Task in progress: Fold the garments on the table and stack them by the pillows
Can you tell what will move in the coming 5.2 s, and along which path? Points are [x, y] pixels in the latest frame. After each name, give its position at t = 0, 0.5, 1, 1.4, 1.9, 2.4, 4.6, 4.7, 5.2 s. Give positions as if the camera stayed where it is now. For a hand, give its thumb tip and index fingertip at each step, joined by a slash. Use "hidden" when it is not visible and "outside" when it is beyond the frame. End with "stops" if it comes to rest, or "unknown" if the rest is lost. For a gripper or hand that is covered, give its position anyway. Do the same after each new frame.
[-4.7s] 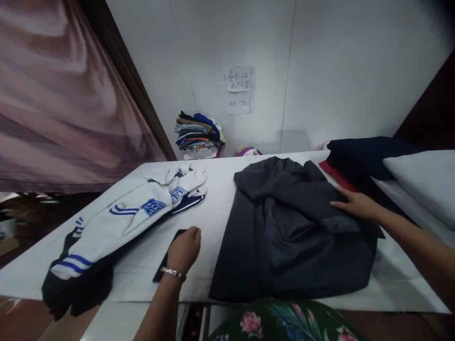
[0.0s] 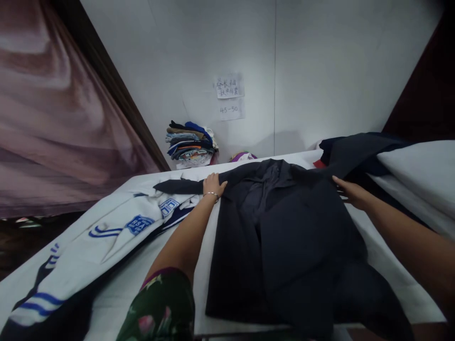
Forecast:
dark gray blazer: [288, 232] [283, 226] [275, 214] [275, 210] [279, 213] [273, 214] [266, 214] stops
left hand: [226, 182]/[219, 174] [227, 168]/[225, 168] [225, 177]/[221, 171] [235, 231]/[227, 218] [222, 240]/[215, 225] [276, 261]/[269, 237] unknown

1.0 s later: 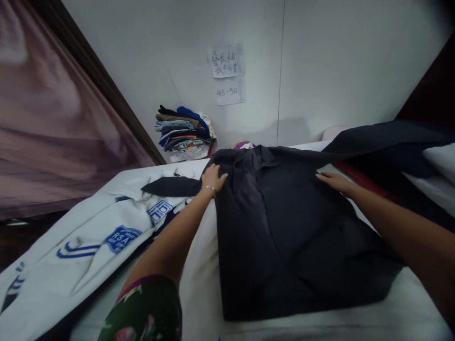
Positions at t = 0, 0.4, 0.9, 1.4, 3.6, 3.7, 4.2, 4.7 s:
dark gray blazer: [284, 218] [287, 217] [295, 224] [289, 227] [272, 215] [270, 218] [273, 222] [276, 223]
left hand: [226, 175]/[220, 167] [240, 243]/[230, 226] [225, 256]/[216, 236] [295, 288]/[284, 255] unknown
right hand: [316, 174]/[318, 174] [367, 220]/[358, 209] [391, 256]/[378, 227] [411, 285]/[419, 280] [251, 173]/[251, 169] [254, 181]/[252, 177] [305, 231]/[299, 215] [352, 242]/[348, 226]

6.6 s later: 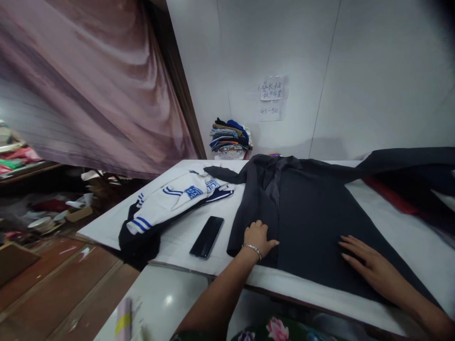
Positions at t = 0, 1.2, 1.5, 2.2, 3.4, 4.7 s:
dark gray blazer: [299, 208] [284, 203] [285, 203] [288, 208] [295, 211] [299, 211]
left hand: [277, 242]/[267, 233] [241, 218]/[237, 224] [252, 223]/[246, 226] [316, 260]/[314, 261] [249, 231]/[246, 225] [280, 265]/[282, 267]
right hand: [344, 257]/[336, 245] [261, 177]/[266, 179] [267, 169]/[269, 168] [299, 176]/[304, 174] [326, 214]/[318, 204] [334, 281]/[323, 278]

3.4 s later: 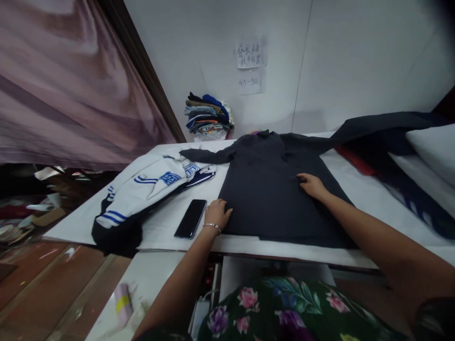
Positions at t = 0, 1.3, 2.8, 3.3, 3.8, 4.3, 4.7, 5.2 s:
left hand: [231, 209]/[228, 204] [259, 233]/[261, 235] [273, 205]/[271, 194] [268, 188]/[264, 177] unknown
right hand: [301, 185]/[295, 176] [303, 238]/[295, 238] [288, 197]/[283, 197] [279, 142]/[279, 146] [259, 154]/[257, 149] [257, 159]/[258, 155] [283, 149]/[280, 148] [270, 154]/[274, 156]

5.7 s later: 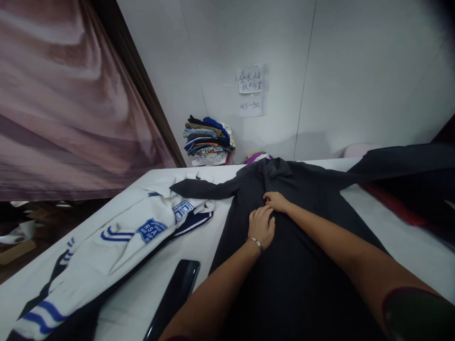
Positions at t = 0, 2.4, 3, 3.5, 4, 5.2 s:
left hand: [275, 218]/[276, 210] [275, 199]/[273, 201] [245, 206]/[244, 202] stops
right hand: [267, 203]/[262, 200] [281, 202]/[279, 197] [275, 188]/[278, 191] [286, 175]/[286, 177] unknown

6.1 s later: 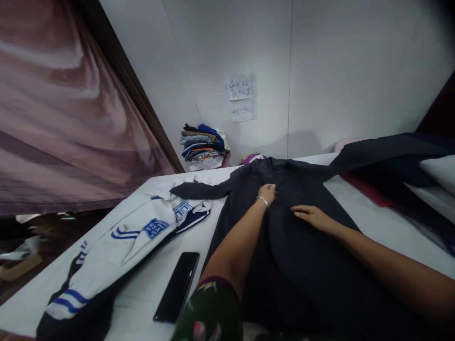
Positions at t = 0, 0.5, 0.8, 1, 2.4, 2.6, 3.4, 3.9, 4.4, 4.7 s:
dark gray blazer: [281, 223] [285, 226] [284, 228] [285, 230] [282, 225] [282, 225] [290, 236] [290, 239] [289, 236] [288, 233]
left hand: [273, 188]/[274, 190] [273, 226]/[274, 217] [250, 264]/[247, 246] [239, 271]/[235, 255] [288, 330]/[287, 313] [289, 328]/[286, 313] [252, 296]/[256, 287] [283, 336]/[275, 301] [279, 302]/[280, 298] [276, 308]/[278, 305]
right hand: [294, 214]/[289, 210] [312, 259]/[299, 236] [319, 288]/[306, 261] [334, 304]/[318, 275] [295, 198]/[295, 193] [297, 211]/[296, 203] outside/[304, 310] [323, 331]/[308, 316] [318, 320]/[303, 297] [318, 318]/[303, 303]

